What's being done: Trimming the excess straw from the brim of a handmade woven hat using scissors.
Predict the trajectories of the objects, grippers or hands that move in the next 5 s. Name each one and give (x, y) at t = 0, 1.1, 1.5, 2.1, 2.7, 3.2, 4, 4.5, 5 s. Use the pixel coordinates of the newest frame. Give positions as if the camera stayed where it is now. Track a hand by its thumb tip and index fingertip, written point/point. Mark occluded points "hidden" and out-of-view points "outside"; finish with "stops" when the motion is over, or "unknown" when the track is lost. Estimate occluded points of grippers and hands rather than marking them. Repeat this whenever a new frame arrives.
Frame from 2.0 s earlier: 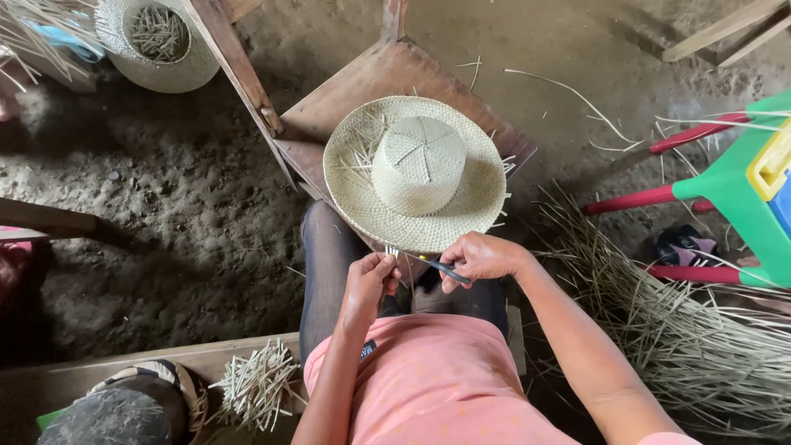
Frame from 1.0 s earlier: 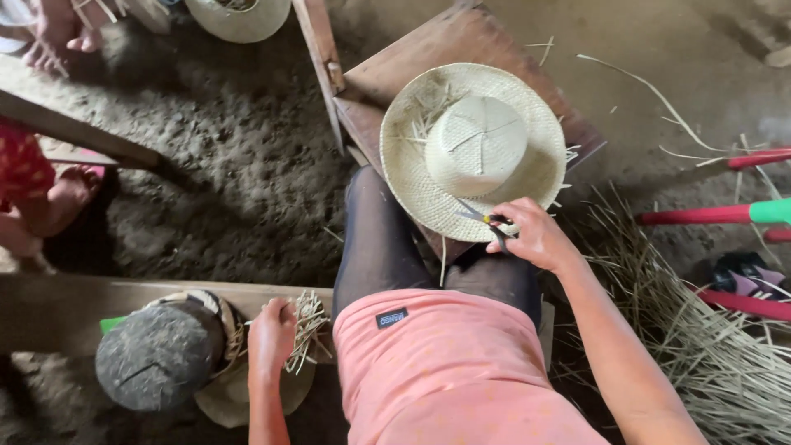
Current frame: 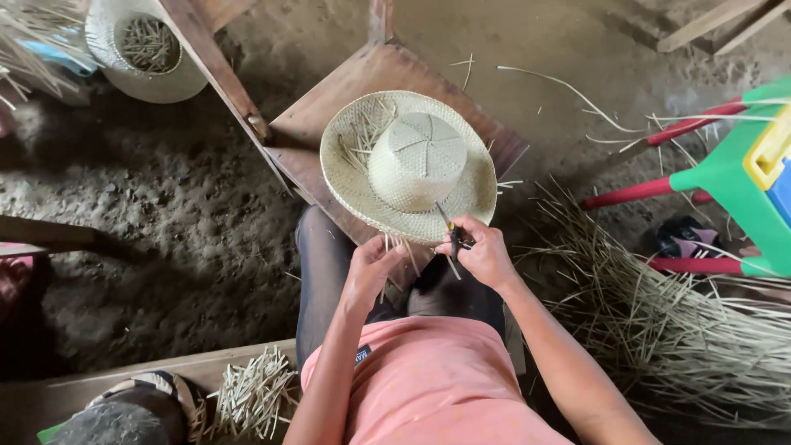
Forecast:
black-handled scissors: (452, 231) (432, 266) (424, 265) (421, 265) (428, 267) (434, 244) (448, 236) (454, 276) (444, 269)
bunch of straw ends: (394, 244) (385, 256) (384, 256) (382, 258) (349, 277) hidden hidden hidden hidden
left hand: (404, 247)/(403, 243) (385, 260)/(393, 268) (382, 260)/(394, 265) (380, 262)/(391, 268) (347, 282)/(355, 291) (246, 393)/(235, 383) (397, 261)/(399, 260) (391, 257)/(399, 266) (393, 258)/(402, 267)
right hand: (433, 251)/(445, 234) (442, 302)/(454, 281) (433, 301)/(439, 285) (431, 300)/(436, 286) (442, 303)/(449, 284) (434, 264)/(434, 241) (434, 251)/(441, 237) (467, 314)/(479, 293) (455, 306)/(469, 289)

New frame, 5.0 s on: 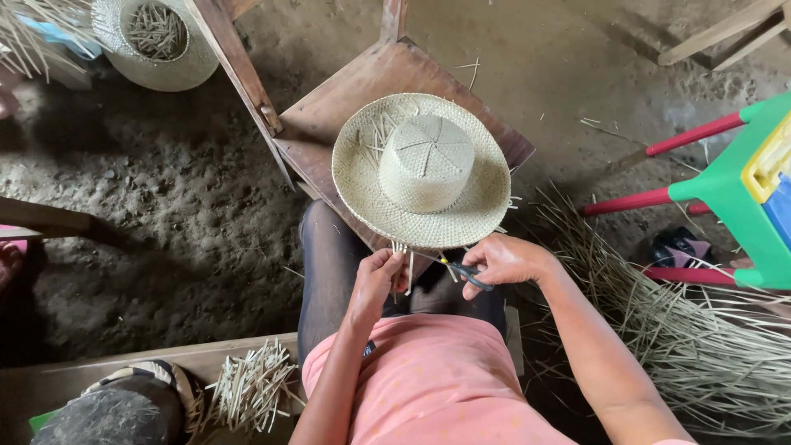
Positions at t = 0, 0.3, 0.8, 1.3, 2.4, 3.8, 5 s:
black-handled scissors: (452, 265) (444, 261) (440, 260) (440, 260) (469, 229) (459, 264) (441, 259)
bunch of straw ends: (399, 248) (400, 251) (397, 252) (369, 267) hidden hidden hidden
left hand: (401, 253)/(409, 262) (403, 255)/(409, 264) (400, 256)/(405, 265) (371, 271)/(377, 282) (404, 256)/(390, 232) (400, 253)/(407, 260) (400, 258)/(404, 260)
right hand: (463, 302)/(476, 286) (455, 296)/(464, 281) (454, 294)/(455, 278) (457, 292)/(453, 276) (449, 245)/(458, 232) (474, 299)/(480, 281) (454, 292)/(454, 279)

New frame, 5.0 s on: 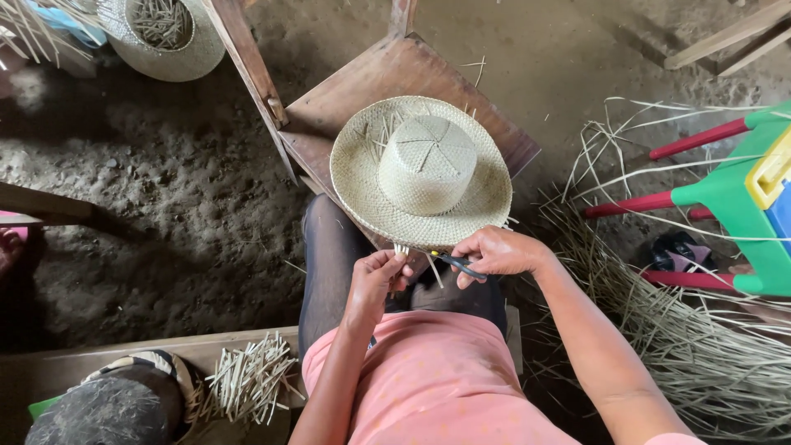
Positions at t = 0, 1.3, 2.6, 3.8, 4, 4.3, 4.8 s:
black-handled scissors: (445, 257) (491, 213) (477, 233) (441, 254) (440, 254) (444, 258) (449, 237)
bunch of straw ends: hidden hidden (401, 229) (398, 246) stops
left hand: (404, 255)/(408, 258) (392, 260)/(390, 245) (406, 232)/(413, 236) (403, 247)/(409, 258) (401, 248)/(407, 257) (402, 251)/(407, 258) (389, 248)/(390, 254)
right hand: (457, 290)/(458, 277) (459, 232)/(474, 218) (479, 266)/(481, 230) (451, 290)/(463, 270) (449, 291)/(460, 275) (454, 293)/(466, 278) (455, 264)/(454, 231)

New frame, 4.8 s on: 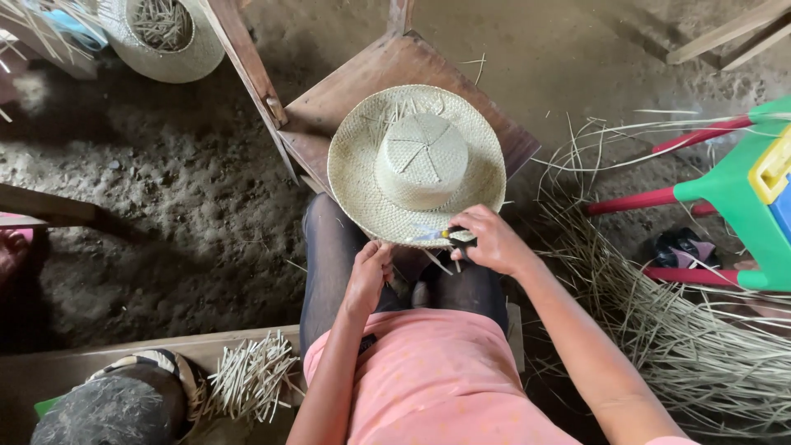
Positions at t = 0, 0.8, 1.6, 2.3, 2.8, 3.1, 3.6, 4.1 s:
black-handled scissors: (447, 235) (456, 213) (461, 256) (436, 249) (436, 249) (436, 247) (436, 246) (438, 253)
left hand: (387, 246)/(389, 252) (406, 242)/(403, 247) (396, 242)/(404, 250) (395, 250)/(401, 259) (393, 253)/(398, 262) stops
right hand: (454, 262)/(453, 229) (444, 236)/(452, 217) (475, 291)/(474, 279) (448, 278)/(445, 268) (450, 277)/(449, 269) (454, 273)/(452, 266) (449, 267)/(447, 265) (455, 276)/(449, 276)

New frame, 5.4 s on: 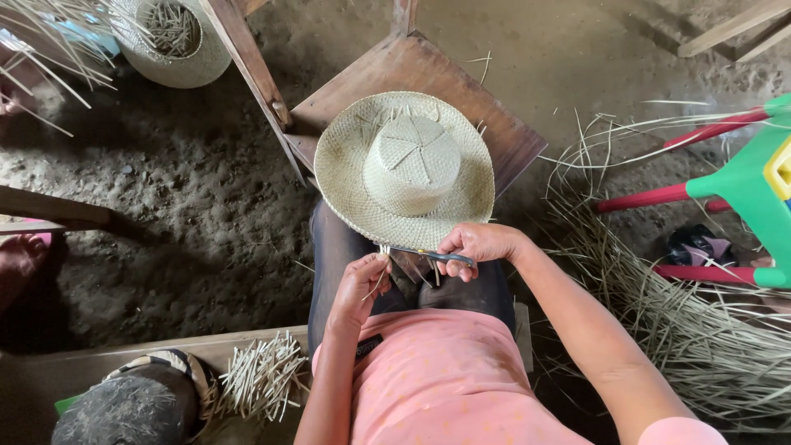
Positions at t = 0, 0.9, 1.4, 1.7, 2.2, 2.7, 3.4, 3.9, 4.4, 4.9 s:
black-handled scissors: (431, 253) (433, 257) (433, 254) (451, 257) (436, 240) (448, 233) (441, 224) (448, 265) (445, 260) (436, 253)
bunch of straw ends: (384, 252) (386, 255) (388, 258) (362, 245) hidden hidden hidden hidden hidden hidden
left hand: (386, 258)/(390, 268) (387, 261)/(391, 271) (389, 262)/(393, 272) (364, 249)/(368, 265) (349, 236)/(352, 246) (373, 221)/(369, 184) (393, 248)/(395, 247) (381, 244)/(388, 246) (385, 248)/(391, 251) (384, 249)/(393, 257)
right hand: (446, 277)/(443, 273) (449, 283)/(446, 276) (448, 279)/(450, 271) (469, 282)/(459, 272) (439, 257)/(440, 233) (439, 252)/(448, 231) (435, 243)/(445, 221) (460, 299)/(462, 286) (457, 292)/(457, 282) (448, 283)/(446, 273)

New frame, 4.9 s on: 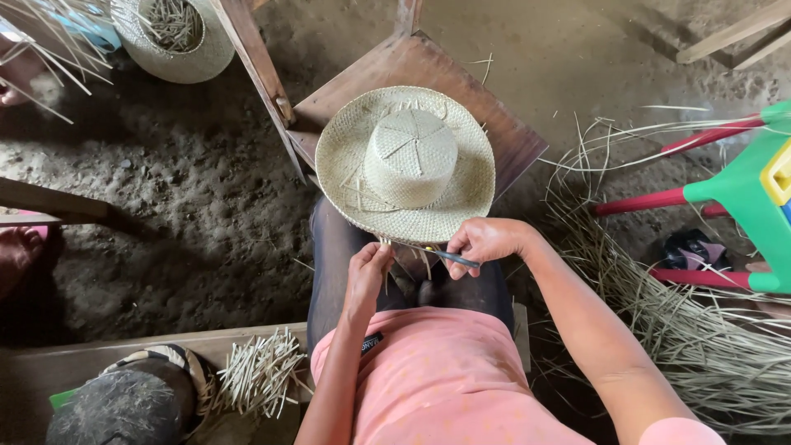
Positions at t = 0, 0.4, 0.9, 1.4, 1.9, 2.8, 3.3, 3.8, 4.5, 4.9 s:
black-handled scissors: (439, 252) (433, 253) (433, 253) (462, 244) (455, 230) stops
left hand: (386, 247)/(395, 256) (392, 250)/(398, 257) (392, 254)/(399, 262) (364, 215)/(363, 198) (368, 220)/(361, 197) (359, 225)/(362, 206) (375, 223)/(371, 212) (375, 224)/(371, 203) (379, 231)/(379, 213) (380, 226)/(366, 205)
right hand: (451, 282)/(448, 272) (445, 283)/(442, 272) (447, 285)/(446, 272) (471, 277)/(469, 266) (444, 252)/(455, 227) stops

